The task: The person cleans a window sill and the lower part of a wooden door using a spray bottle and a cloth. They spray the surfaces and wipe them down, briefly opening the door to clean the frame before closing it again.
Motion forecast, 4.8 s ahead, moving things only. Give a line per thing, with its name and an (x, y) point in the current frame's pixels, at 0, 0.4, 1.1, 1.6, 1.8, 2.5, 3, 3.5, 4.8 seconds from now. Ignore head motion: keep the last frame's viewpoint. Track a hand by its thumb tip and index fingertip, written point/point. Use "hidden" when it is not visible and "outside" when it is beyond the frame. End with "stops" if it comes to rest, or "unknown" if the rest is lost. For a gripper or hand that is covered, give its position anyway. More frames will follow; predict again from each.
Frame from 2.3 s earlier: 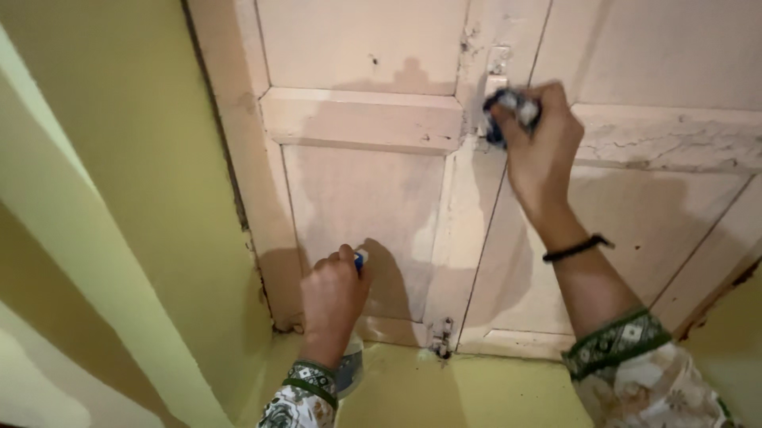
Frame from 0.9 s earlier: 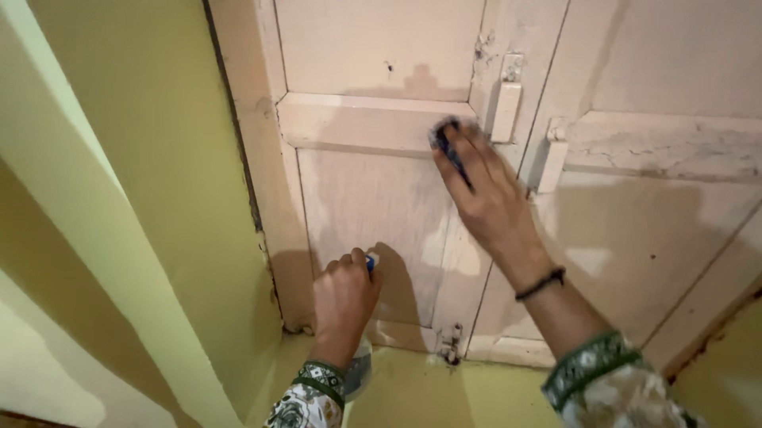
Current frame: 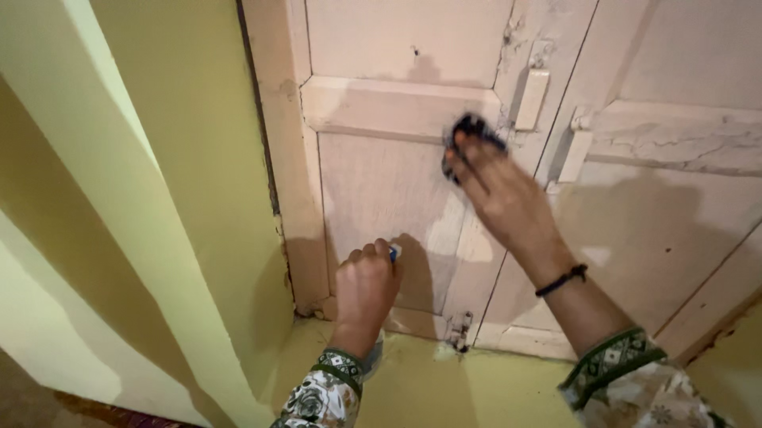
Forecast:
dark patterned cloth: (469, 145) (476, 130) (504, 194) (501, 244) (483, 270) (464, 241) (503, 209) (475, 272) (490, 240)
right hand: (478, 179)/(450, 150) (478, 160)/(465, 126) (513, 223)/(501, 197) (491, 268)/(495, 243) (481, 287)/(476, 268) (468, 262)/(452, 236) (495, 237)/(488, 212) (473, 287)/(465, 271) (504, 266)/(486, 244)

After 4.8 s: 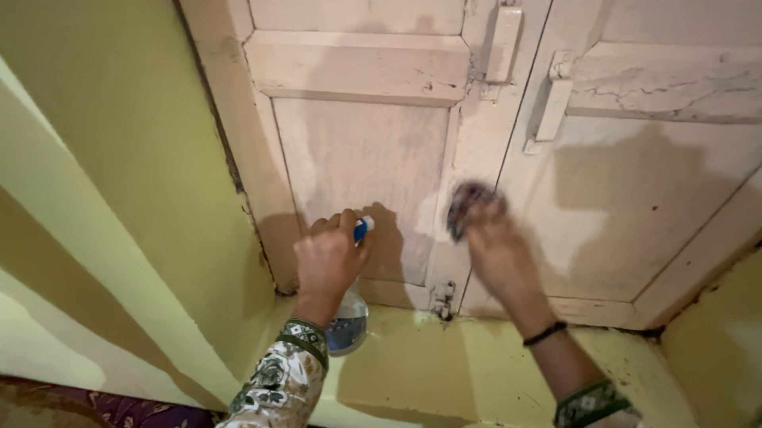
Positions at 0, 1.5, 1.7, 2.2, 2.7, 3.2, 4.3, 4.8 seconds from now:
dark patterned cloth: (472, 208) (487, 255) (516, 205) (539, 146) (515, 266) (545, 225) outside (757, 44)
clear spray bottle with blue trigger: (349, 304) (352, 311) (349, 313) (349, 308) (347, 310) (348, 308) (345, 256) (345, 256)
left hand: (368, 232)/(355, 223) (370, 231)/(356, 226) (370, 232)/(356, 226) (368, 230)/(354, 225) (370, 232)/(356, 225) (374, 238)/(358, 215) (528, 38)/outside (541, 44)/outside
right hand: (487, 234)/(467, 213) (489, 272)/(475, 254) (519, 228)/(503, 207) (534, 176)/(519, 147) (524, 288)/(509, 267) (541, 259)/(533, 226) (556, 23)/outside (731, 76)/(748, 27)

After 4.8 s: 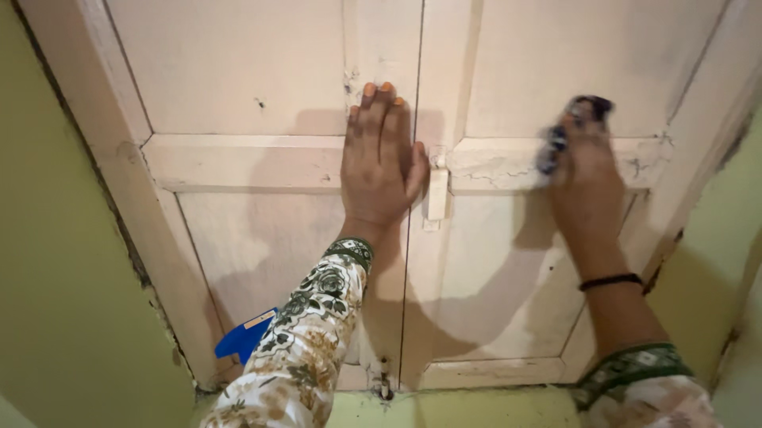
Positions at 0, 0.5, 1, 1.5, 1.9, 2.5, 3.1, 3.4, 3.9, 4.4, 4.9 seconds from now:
dark patterned cloth: (574, 131) (460, 134) (643, 150) (587, 261) (522, 416) outside outside outside outside outside outside
left hand: (414, 144)/(394, 95) (408, 142)/(391, 95) (412, 139)/(399, 106) (413, 138)/(405, 108) (409, 190)/(383, 145) outside outside outside stops
right hand: (566, 154)/(565, 120) (467, 149)/(466, 123) (631, 174)/(639, 139) (578, 287)/(587, 253) outside/(531, 398) outside/(535, 425) outside outside outside outside outside

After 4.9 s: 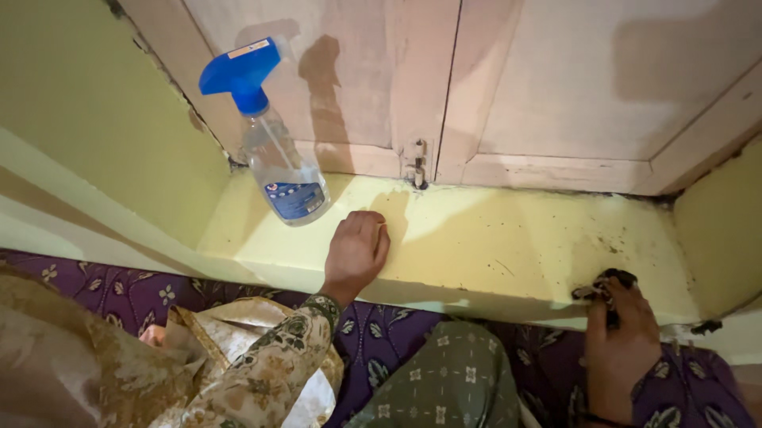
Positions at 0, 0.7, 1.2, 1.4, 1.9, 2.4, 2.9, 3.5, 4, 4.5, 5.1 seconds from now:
dark patterned cloth: (607, 291) (542, 284) (577, 299) (569, 294) (513, 286) (480, 280) (451, 283) stops
clear spray bottle with blue trigger: (272, 145) (272, 145) (272, 145) (272, 145) (276, 164) (169, 310) (235, 290) (215, 289) (195, 303) (166, 292) (180, 286)
left hand: (384, 229)/(380, 223) (386, 232)/(380, 216) (353, 232)/(325, 218) (297, 210)/(252, 205) (318, 221)/(293, 206) (239, 334)/(213, 323) (255, 344)/(242, 325) (262, 327)/(198, 326) (247, 308)/(211, 310) (223, 299)/(168, 307) (234, 304)/(178, 298)
right hand: (599, 300)/(606, 288) (524, 296)/(535, 284) (564, 306)/(577, 296) (557, 305)/(567, 293) (498, 298)/(507, 276) (468, 289)/(476, 274) (440, 291)/(448, 275) (441, 292)/(446, 272) (443, 295)/(447, 272) stops

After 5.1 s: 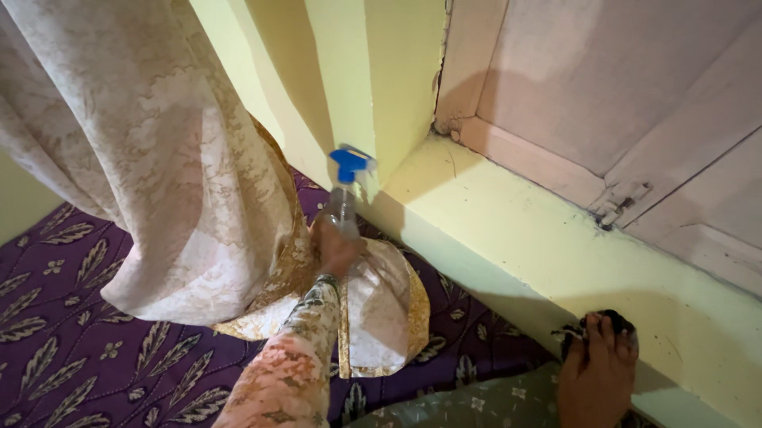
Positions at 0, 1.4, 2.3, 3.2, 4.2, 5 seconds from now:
dark patterned cloth: (594, 329) (606, 337) (619, 326) (644, 348) (722, 222) (691, 228)
clear spray bottle with blue trigger: (341, 204) (358, 219) stops
left hand: (365, 240)/(326, 213) (519, 250)/(527, 233) (517, 250)/(520, 219) (541, 259)/(548, 218) (618, 211)/(619, 195) (620, 215)/(614, 209)
right hand: (579, 338)/(593, 318) (609, 348)/(608, 325) (605, 350)/(614, 317) (645, 358)/(653, 328) (701, 255)/(707, 219) (670, 252)/(679, 218)

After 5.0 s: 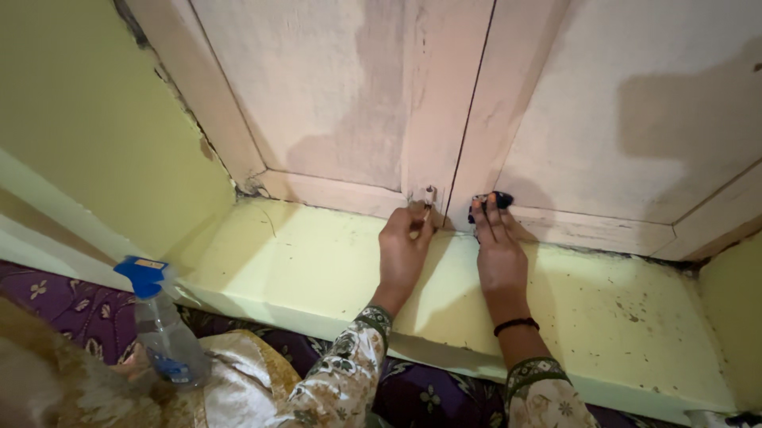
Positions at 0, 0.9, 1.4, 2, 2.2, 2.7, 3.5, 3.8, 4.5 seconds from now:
dark patterned cloth: (491, 206) (527, 201) outside outside outside (641, 239) hidden hidden (647, 234)
pale pink wooden shutter with bolt: (321, 65) outside outside outside outside outside outside (40, 4) outside
pale pink wooden shutter with cracked paint: (619, 95) (619, 95) outside outside outside hidden outside outside outside
left hand: (429, 220)/(421, 215) (428, 220)/(425, 214) (421, 253)/(414, 246) (401, 279)/(395, 267) (396, 280)/(389, 266) (387, 275)/(379, 260) (440, 217)/(402, 157) (393, 240)/(354, 179) (234, 307)/(263, 244)
right hand: (487, 232)/(478, 201) (529, 223)/(534, 182) outside outside outside (661, 229)/(670, 205) (761, 345)/outside (739, 310)/(753, 300) (675, 220)/(679, 224)

